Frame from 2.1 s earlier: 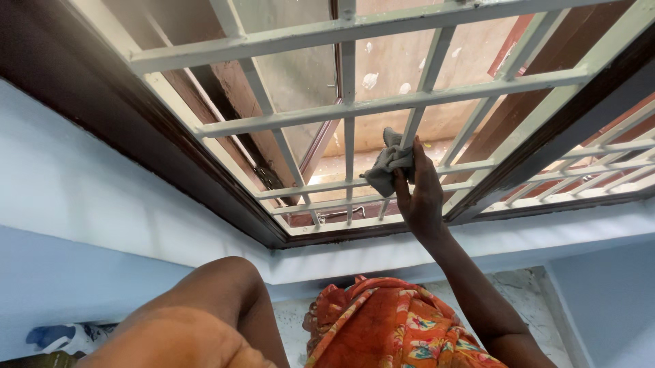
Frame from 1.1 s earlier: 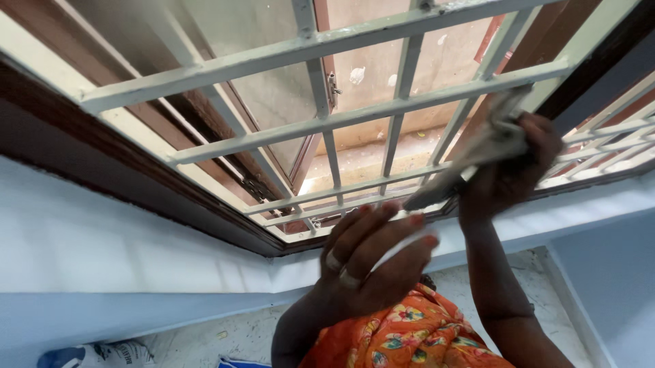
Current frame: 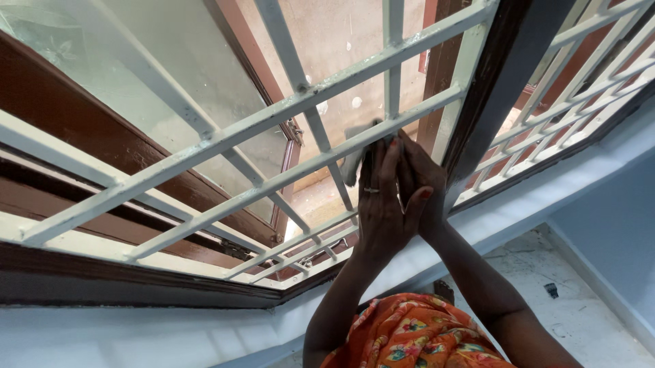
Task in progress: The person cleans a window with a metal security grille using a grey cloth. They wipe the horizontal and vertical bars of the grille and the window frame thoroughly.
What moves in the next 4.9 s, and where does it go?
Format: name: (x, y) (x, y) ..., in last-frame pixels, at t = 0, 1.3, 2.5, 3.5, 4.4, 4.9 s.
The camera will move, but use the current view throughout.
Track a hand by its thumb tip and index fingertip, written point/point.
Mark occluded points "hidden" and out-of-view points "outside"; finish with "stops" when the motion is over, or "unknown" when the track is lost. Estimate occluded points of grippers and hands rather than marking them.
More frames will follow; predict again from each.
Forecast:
grey cloth: (358, 146) (416, 254) (346, 209) (404, 186) (390, 199) (355, 212)
left hand: (428, 194)/(391, 152) (416, 293)/(399, 241) (354, 233)/(346, 211) (417, 214)/(419, 188) (414, 219)/(407, 195) (378, 238)/(359, 217)
right hand: (398, 161)/(401, 133) (434, 274)/(436, 270) (358, 239)/(347, 215) (411, 216)/(421, 186) (409, 217)/(412, 194) (368, 224)/(368, 213)

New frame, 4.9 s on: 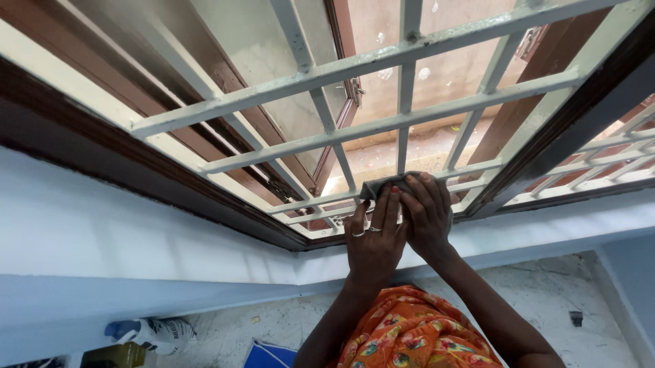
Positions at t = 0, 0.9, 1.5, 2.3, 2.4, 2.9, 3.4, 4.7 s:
grey cloth: (389, 186) (516, 128) (578, 64) (588, 42) outside (542, 91) (516, 139) (539, 113)
left hand: (405, 218)/(393, 192) (494, 160)/(509, 128) (540, 94)/(553, 27) (560, 55)/outside (549, 40)/outside (537, 19)/outside (547, 37)/outside (489, 145)/(493, 112)
right hand: (398, 201)/(402, 190) (500, 148)/(556, 130) (539, 95)/(615, 65) (539, 90)/(619, 50) (556, 74)/(649, 26) (504, 122)/(557, 92) (489, 151)/(524, 127) (496, 130)/(563, 97)

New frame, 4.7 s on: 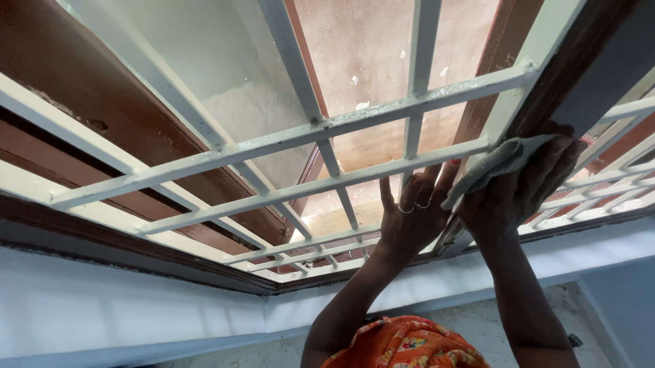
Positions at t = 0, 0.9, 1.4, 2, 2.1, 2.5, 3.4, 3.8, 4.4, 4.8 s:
grey cloth: (496, 164) (486, 169) (465, 192) (483, 148) (465, 172) (459, 194) (489, 159) (463, 214) (486, 154) (462, 195)
left hand: (455, 191)/(454, 163) (455, 189)/(456, 161) (455, 190)/(456, 162) (441, 184)/(448, 163) (445, 184)/(446, 166) (449, 187)/(450, 165) (438, 189)/(445, 170) (433, 190)/(443, 175) (434, 185)/(423, 164) (436, 193)/(438, 172)
right hand: (461, 178)/(515, 151) (466, 192)/(494, 153) (447, 210)/(469, 186) (461, 174)/(485, 144) (448, 196)/(472, 168) (448, 210)/(462, 191) (469, 176)/(502, 153) (444, 219)/(464, 204) (467, 178)/(490, 154) (450, 212)/(472, 190)

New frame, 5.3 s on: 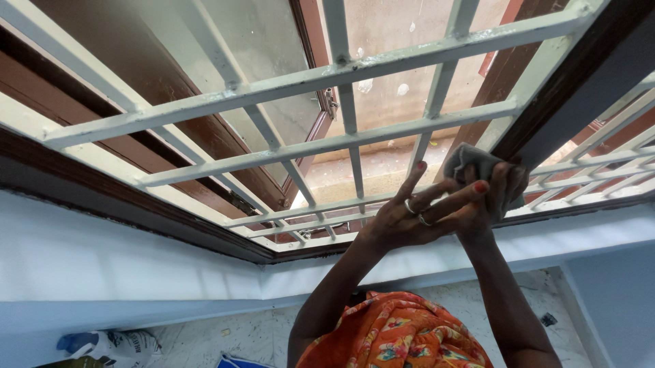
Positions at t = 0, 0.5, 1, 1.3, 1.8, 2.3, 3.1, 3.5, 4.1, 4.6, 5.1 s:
grey cloth: (475, 169) (458, 267) (455, 264) (459, 263) (455, 264) (457, 216) (400, 207) (453, 196) (420, 178) (415, 186) (400, 178)
left hand: (457, 218)/(477, 214) (479, 221)/(485, 198) (463, 221)/(476, 198) (473, 224)/(480, 202) (472, 218)/(476, 194) (416, 208)/(407, 174) (394, 199)/(387, 170) (391, 205)/(386, 175) (405, 210)/(385, 173) (369, 214)/(340, 184) (355, 210)/(345, 187)
right hand: (458, 185)/(474, 170) (432, 227)/(454, 194) (432, 230)/(436, 207) (439, 229)/(431, 200) (443, 227)/(435, 210) (474, 213)/(482, 180) (375, 224)/(356, 220) (449, 194)/(447, 195) (418, 205)/(413, 198) (414, 207)/(410, 202) (401, 208)/(393, 198)

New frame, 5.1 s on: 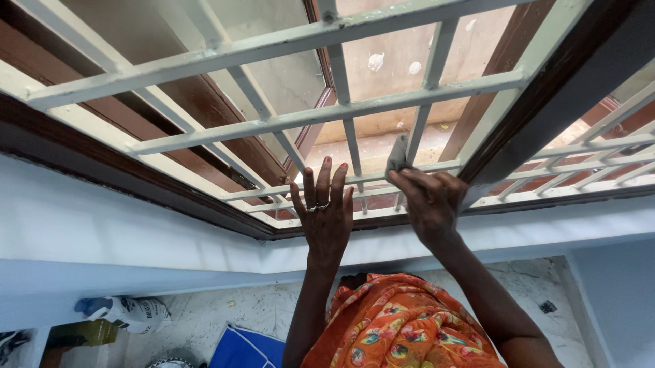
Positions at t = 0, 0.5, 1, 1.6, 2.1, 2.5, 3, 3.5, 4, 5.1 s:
grey cloth: (399, 158) (375, 159) (388, 156) (362, 141) (357, 172) (310, 144) (318, 178) (238, 174) (267, 202) (428, 177)
left hand: (352, 190)/(343, 166) (353, 187)/(344, 169) (343, 193)/(339, 173) (334, 192)/(328, 172) (329, 199)/(317, 179) (305, 202)/(294, 183) (306, 209)/(289, 187) (268, 220)/(235, 208) (233, 247)/(203, 242) (261, 224)/(252, 210)
right hand: (400, 189)/(392, 179) (378, 193)/(369, 180) (378, 186)/(374, 174) (360, 137)/(375, 132) (337, 196)/(334, 191) (295, 166)/(294, 157) (301, 197)/(299, 187) (227, 196)/(217, 186) (250, 224)/(237, 215) (423, 190)/(426, 184)

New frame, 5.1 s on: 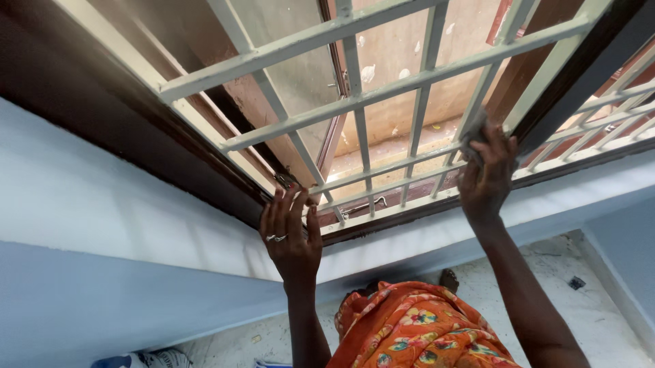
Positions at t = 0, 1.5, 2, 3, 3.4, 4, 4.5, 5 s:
grey cloth: (474, 138) (400, 150) (459, 142) (437, 168) (458, 162) (418, 181) (442, 147) (441, 153)
left hand: (317, 210)/(309, 195) (381, 181)/(380, 160) stops
right hand: (470, 152)/(474, 145) (397, 187)/(394, 170) (470, 157)/(467, 156) (437, 185)/(427, 174) (465, 176)/(456, 169) (420, 197)/(412, 189) (447, 186)/(432, 167) (446, 187)/(433, 169)

